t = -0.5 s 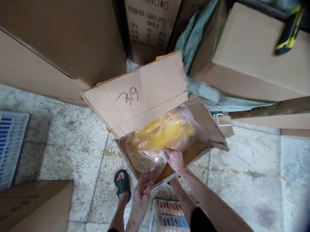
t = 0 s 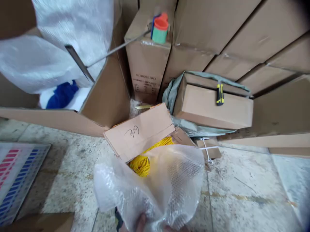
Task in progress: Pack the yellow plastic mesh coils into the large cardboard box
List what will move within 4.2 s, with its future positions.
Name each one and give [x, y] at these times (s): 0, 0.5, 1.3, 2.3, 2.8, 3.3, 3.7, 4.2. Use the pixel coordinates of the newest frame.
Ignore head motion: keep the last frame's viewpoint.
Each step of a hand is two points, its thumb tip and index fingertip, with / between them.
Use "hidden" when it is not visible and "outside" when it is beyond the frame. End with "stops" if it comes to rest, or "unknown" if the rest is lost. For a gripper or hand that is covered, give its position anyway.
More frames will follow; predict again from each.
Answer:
clear bubble wrap sheet: [146, 132] [110, 37] hidden hidden hidden hidden hidden hidden
yellow plastic mesh coil bundle: [148, 157] [148, 157] [159, 162] [158, 164] [160, 165] stops

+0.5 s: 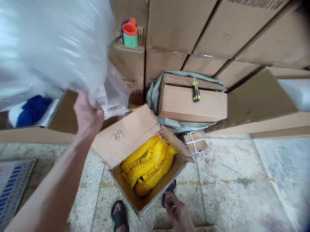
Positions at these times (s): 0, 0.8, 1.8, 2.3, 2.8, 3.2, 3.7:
left hand: [100, 101]/[91, 92] [149, 185]/[141, 180] unknown
right hand: [166, 204]/[163, 194] [172, 154]/[173, 145] [172, 156]/[171, 152] [174, 157]/[174, 152] [172, 156]/[172, 153] stops

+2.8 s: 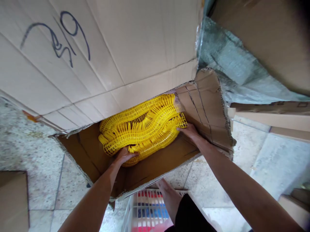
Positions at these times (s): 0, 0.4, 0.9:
left hand: [139, 152]/[135, 144] [142, 151]/[138, 146] [143, 153]/[140, 150]

